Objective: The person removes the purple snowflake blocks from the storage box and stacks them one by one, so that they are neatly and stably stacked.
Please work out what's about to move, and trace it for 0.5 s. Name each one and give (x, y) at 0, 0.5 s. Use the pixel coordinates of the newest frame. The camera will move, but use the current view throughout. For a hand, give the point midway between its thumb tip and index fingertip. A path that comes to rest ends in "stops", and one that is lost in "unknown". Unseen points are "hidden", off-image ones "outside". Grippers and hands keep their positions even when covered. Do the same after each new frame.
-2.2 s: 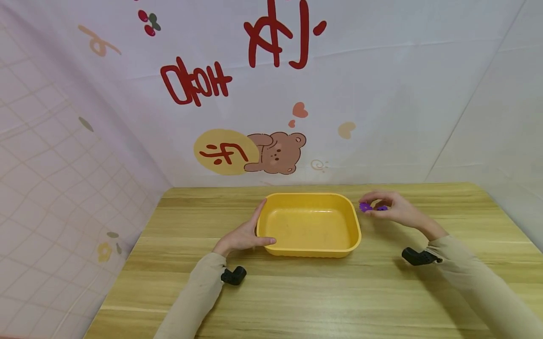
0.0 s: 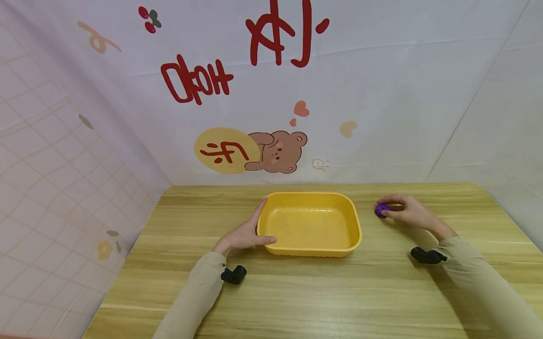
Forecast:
right hand: (382, 209) (398, 199)

